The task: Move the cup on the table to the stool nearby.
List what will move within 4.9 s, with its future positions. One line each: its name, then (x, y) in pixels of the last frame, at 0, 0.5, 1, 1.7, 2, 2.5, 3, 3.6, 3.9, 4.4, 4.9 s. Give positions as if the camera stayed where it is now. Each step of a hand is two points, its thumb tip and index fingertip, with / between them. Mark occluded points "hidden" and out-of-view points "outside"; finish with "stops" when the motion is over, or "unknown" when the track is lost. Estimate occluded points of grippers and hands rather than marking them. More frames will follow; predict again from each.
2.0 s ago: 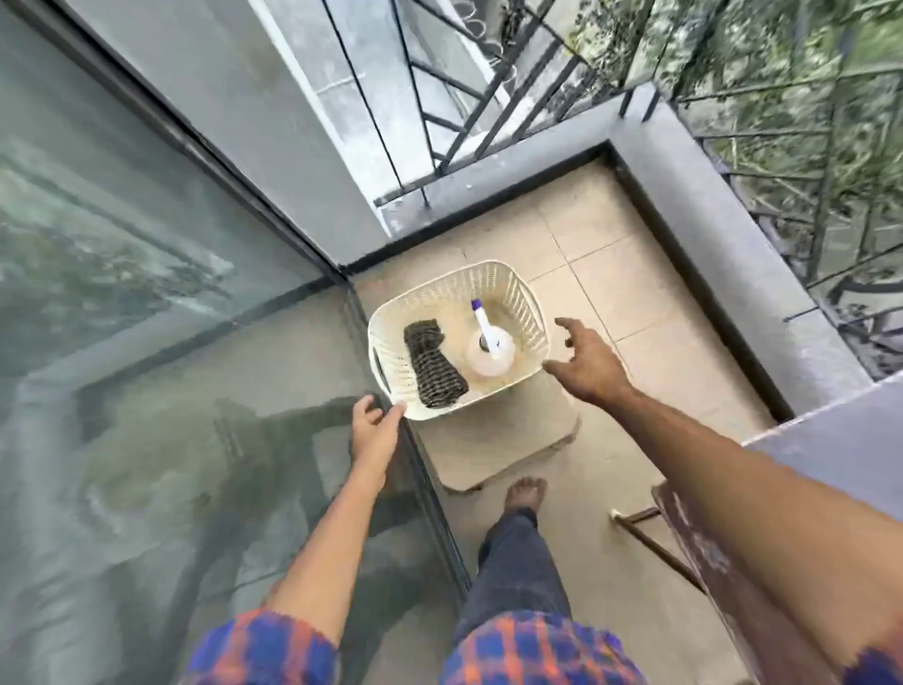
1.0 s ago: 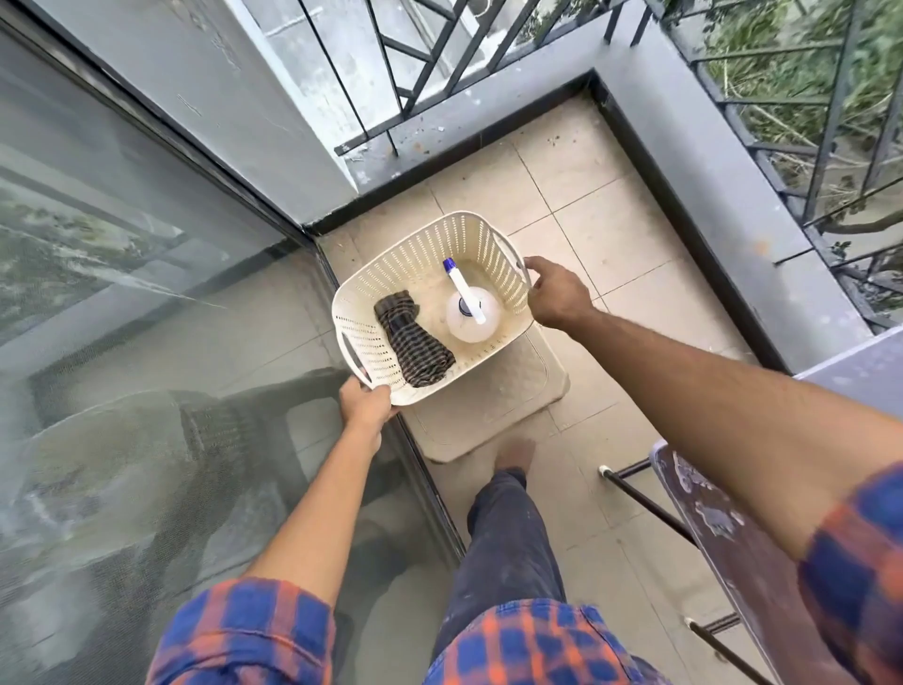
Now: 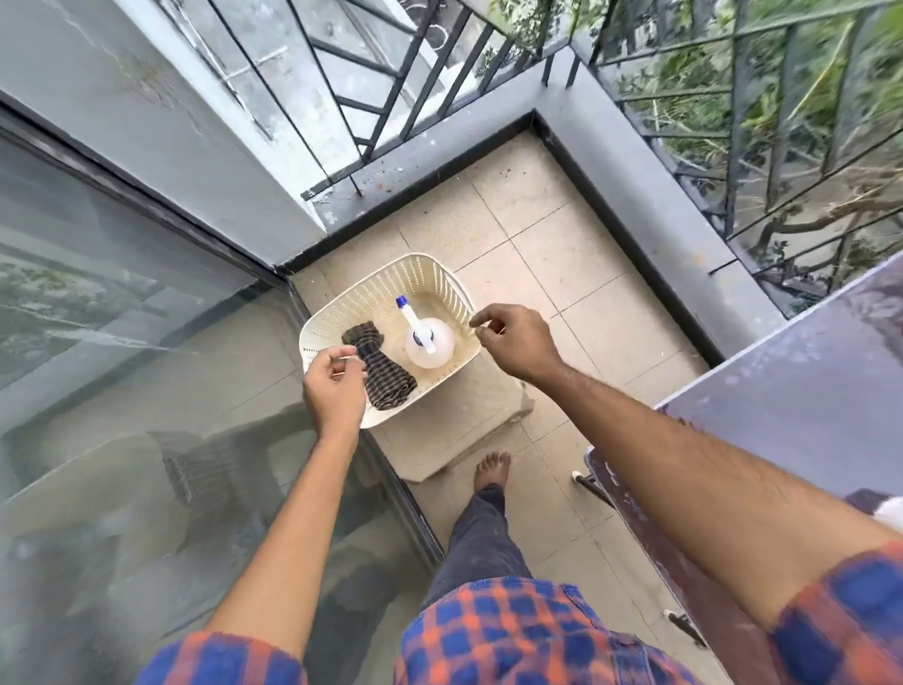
clear drinking glass: hidden outside outside outside outside outside (528, 491) (398, 456) (399, 447) stops
clear drinking glass: hidden outside outside outside outside outside (711, 490) (462, 424) (441, 429) (444, 422) (443, 415)
left hand: (353, 364)/(357, 353) (718, 414)/(737, 408) outside outside outside outside (566, 529)/(529, 455) (422, 460)/(375, 441) (423, 450)/(374, 435) (429, 446)/(378, 427) (424, 459)/(419, 453)
right hand: (483, 332)/(470, 328) (869, 521)/(873, 511) outside outside outside outside (703, 532)/(727, 435) (453, 457)/(462, 396) (439, 463)/(441, 407) (442, 452)/(437, 396) (484, 430)/(483, 398)

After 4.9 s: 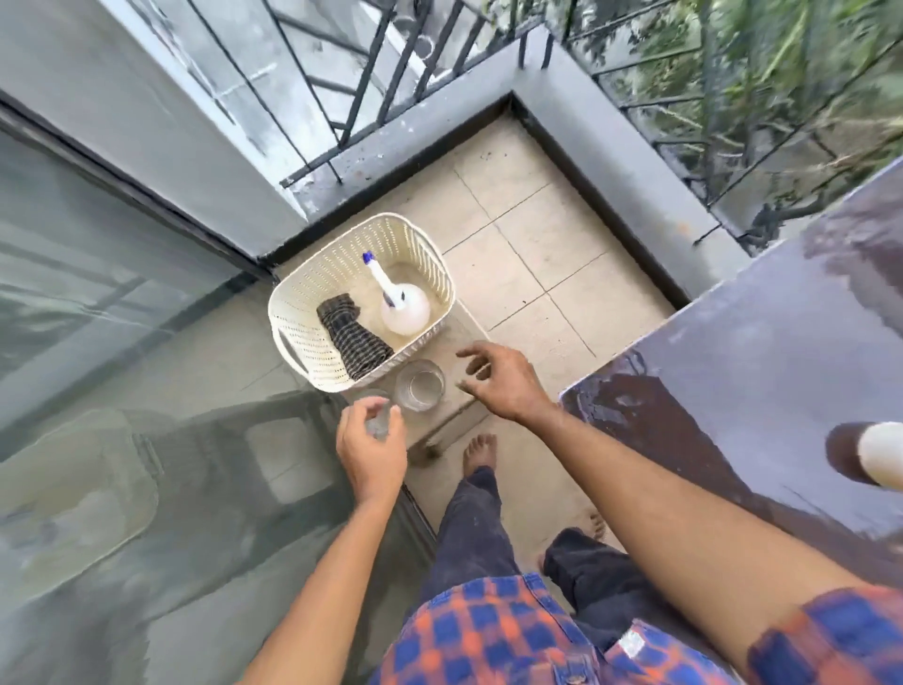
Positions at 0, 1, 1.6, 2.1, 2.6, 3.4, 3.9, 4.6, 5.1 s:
plain white cup: (882, 455) outside (683, 413) (453, 454) (468, 418) (477, 416) (465, 400) (471, 348) (457, 342)
small white printed mug: outside outside outside (521, 369) (471, 330) (465, 332) stops
left hand: (395, 413)/(388, 405) outside (736, 462)/(675, 391) (486, 471)/(432, 434) (490, 431)/(450, 399) (499, 431)/(459, 401) (493, 413)/(448, 383) (434, 420)/(396, 396) (428, 406)/(396, 394)
right hand: (457, 382)/(456, 350) outside (886, 475)/(896, 427) (514, 389)/(512, 344) (458, 344)/(472, 314) (465, 360)/(471, 301) (474, 381)/(470, 378) (493, 337)/(488, 330) (478, 331)/(476, 324)

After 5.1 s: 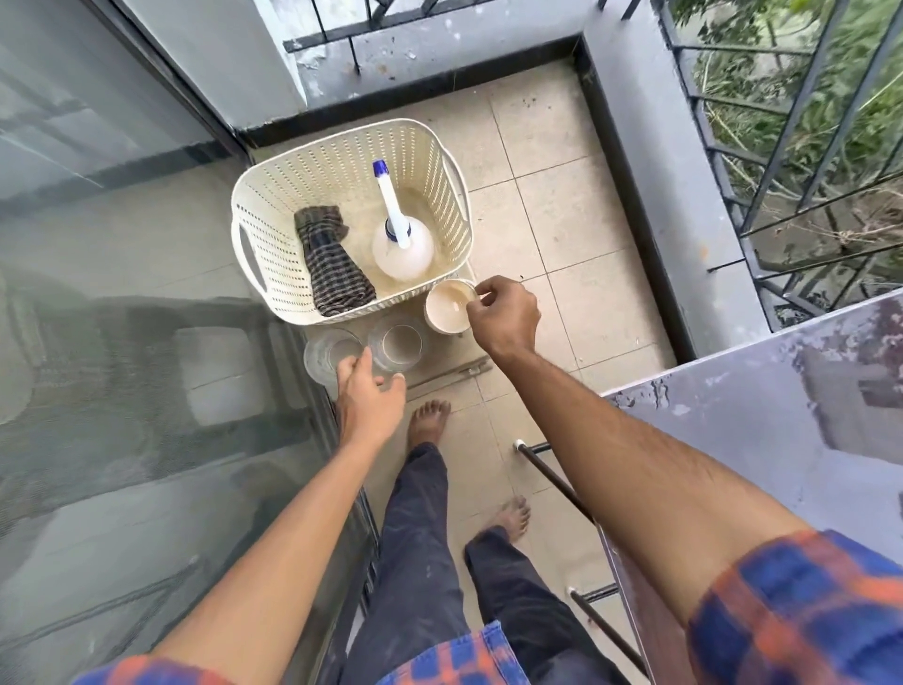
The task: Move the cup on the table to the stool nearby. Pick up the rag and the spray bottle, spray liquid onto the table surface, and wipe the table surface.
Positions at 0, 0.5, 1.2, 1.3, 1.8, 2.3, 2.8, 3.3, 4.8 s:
dark checkered rag: (332, 260) (332, 260) (332, 260) (332, 260) (332, 260) (335, 261) (339, 229) (362, 130) outside
white spray bottle with blue nozzle: (402, 239) (402, 239) (402, 239) (402, 239) (402, 239) (393, 231) (393, 205) (565, 160) outside
left hand: (398, 372)/(364, 348) (395, 367)/(360, 338) (365, 340)/(358, 316) (351, 329)/(345, 304) (343, 254)/(314, 230) (356, 255)/(298, 222) (333, 226)/(331, 220) (358, 135)/(360, 80) outside
right hand: (478, 302)/(477, 293) (464, 296)/(473, 295) (487, 279)/(484, 280) (481, 268)/(478, 263) (417, 252)/(406, 183) (365, 230)/(380, 181) (357, 195)/(380, 154) (591, 30)/(601, 33) outside

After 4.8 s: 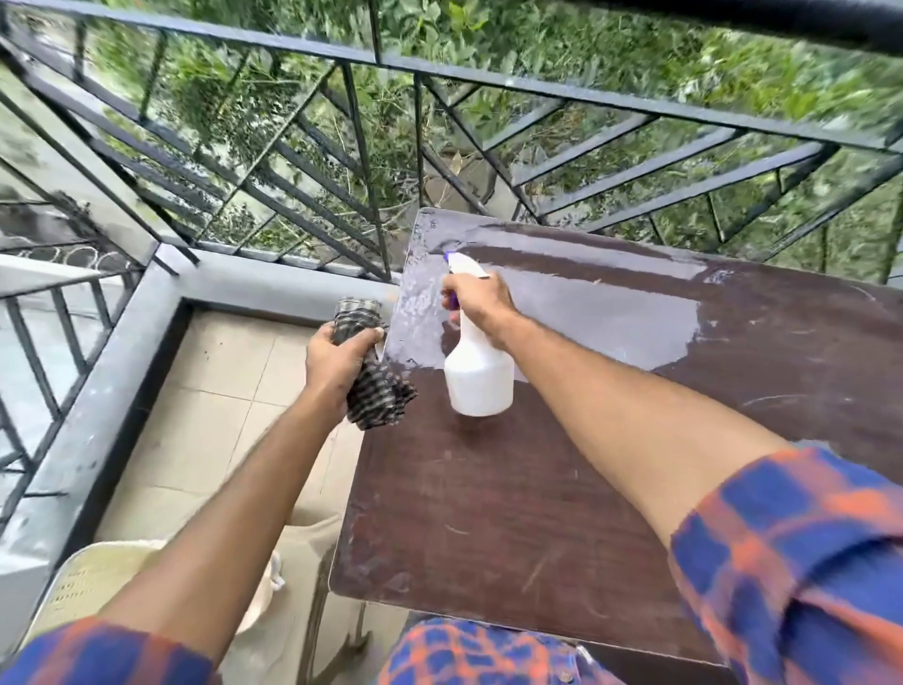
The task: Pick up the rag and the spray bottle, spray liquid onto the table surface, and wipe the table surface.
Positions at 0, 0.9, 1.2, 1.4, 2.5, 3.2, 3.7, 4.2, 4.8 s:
dark checkered rag: (370, 364) (412, 366) (430, 373) (423, 381) (413, 425) (363, 463) (403, 479) (355, 536) (325, 633)
white spray bottle with blue nozzle: (477, 356) (566, 382) (613, 403) (585, 414) (611, 468) (523, 497) (613, 522) (477, 561) (500, 655)
left hand: (380, 332)/(365, 324) (430, 336)/(416, 330) (451, 344)/(435, 337) (444, 353)/(429, 345) (435, 394)/(419, 384) (381, 429)/(364, 422) (424, 442)/(406, 435) (368, 491)/(349, 487) (327, 583)/(308, 583)
right hand: (450, 289)/(449, 297) (559, 288)/(566, 306) (612, 311)/(620, 330) (564, 325)/(569, 341) (593, 361)/(600, 386) (485, 406)/(497, 421) (579, 426)/(584, 449) (412, 492)/(431, 492) (410, 632)/(439, 638)

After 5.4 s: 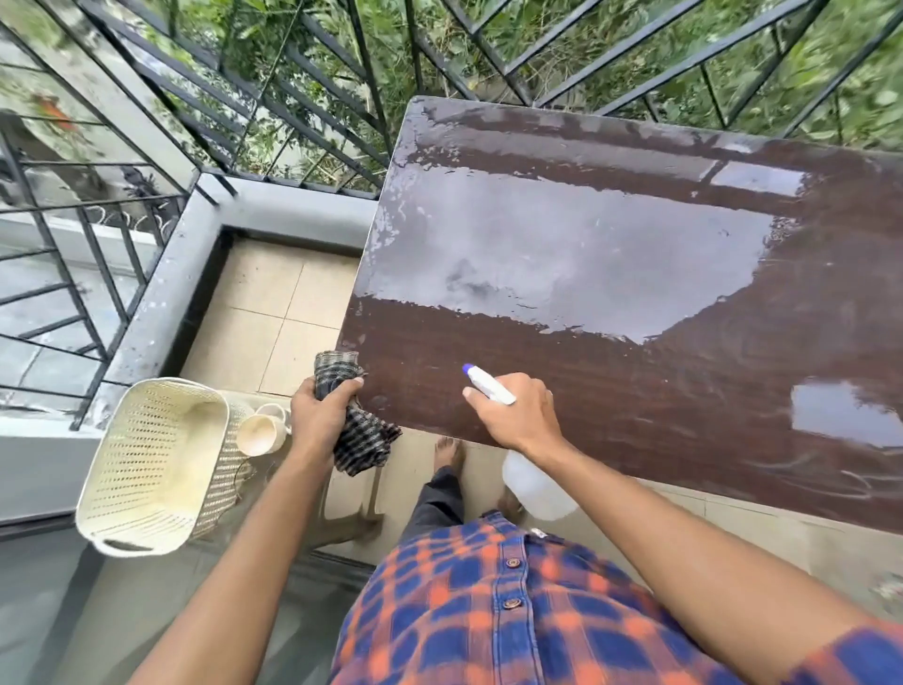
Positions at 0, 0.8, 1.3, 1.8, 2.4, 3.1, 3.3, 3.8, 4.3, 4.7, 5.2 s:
dark checkered rag: (351, 414) (393, 377) (357, 399) (373, 403) (357, 343) (364, 351) (401, 380) (603, 410) (443, 380) (369, 378) (360, 344)
white spray bottle with blue nozzle: (528, 460) (600, 543) (490, 530) (550, 576) (465, 477) (494, 495) (513, 500) (656, 536) (580, 497) (509, 474) (479, 425)
left hand: (361, 381)/(346, 379) (419, 355)/(403, 345) (378, 378)/(370, 367) (395, 382)/(386, 370) (375, 364)/(357, 316) (386, 361)/(374, 320) (423, 392)/(413, 352) (612, 442)/(618, 403) (451, 384)/(451, 350) (378, 380)/(367, 346) (369, 335)/(361, 305)
right hand: (472, 389)/(503, 418) (582, 452)/(591, 492) (475, 445)/(484, 485) (556, 476)/(552, 522) (440, 390)/(453, 426) (475, 410)/(491, 442) (491, 417)/(507, 447) (629, 442)/(641, 473) (542, 422)/(566, 450) (471, 399)/(491, 426) (455, 349)/(473, 373)

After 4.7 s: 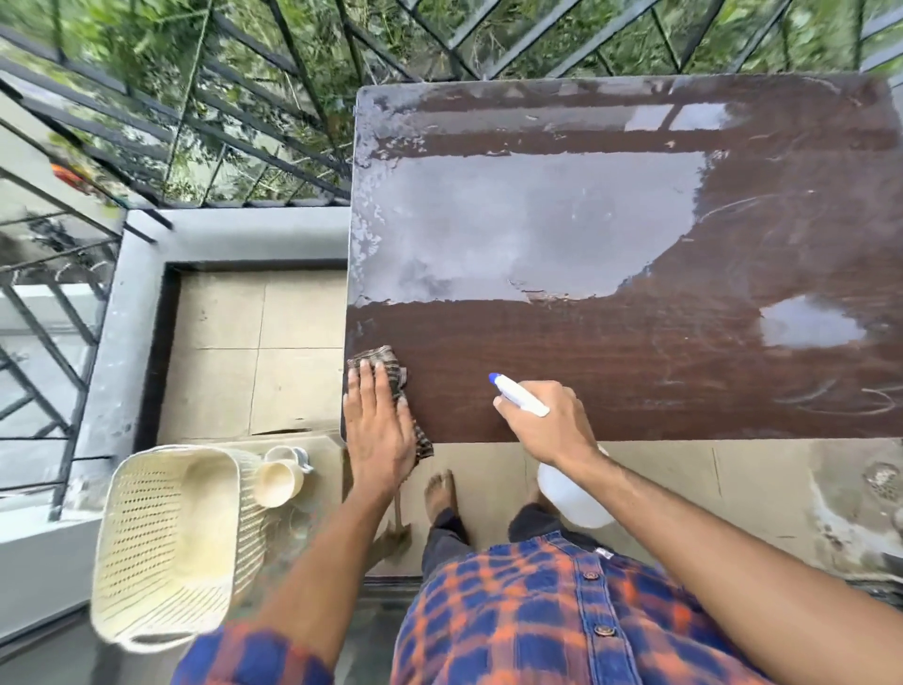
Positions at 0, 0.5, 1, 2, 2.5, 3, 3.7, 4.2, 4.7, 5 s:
dark checkered rag: (387, 400) (368, 365) (436, 285) (409, 307) (378, 296) (476, 223) (487, 199) (385, 222) (390, 136) (424, 123)
white spray bottle with blue nozzle: (564, 469) (523, 426) (561, 441) (654, 374) (589, 319) (619, 278) (610, 281) (550, 262) (539, 195) (562, 183)
left hand: (397, 400)/(376, 367) (376, 355)/(358, 324) (452, 281)/(440, 245) (416, 294)/(387, 270) (382, 276)/(351, 260) (491, 216)/(474, 189) (497, 186)/(484, 161) (389, 204)/(363, 183) (393, 113)/(370, 93) (432, 91)/(412, 72)
right hand: (504, 400)/(535, 424) (476, 351)/(503, 373) (527, 358)/(547, 384) (590, 305)/(600, 325) (519, 264)/(542, 275) (574, 201)/(580, 209) (570, 207)/(574, 216) (488, 196)/(500, 214) (483, 138)/(491, 146) (512, 114)/(517, 136)

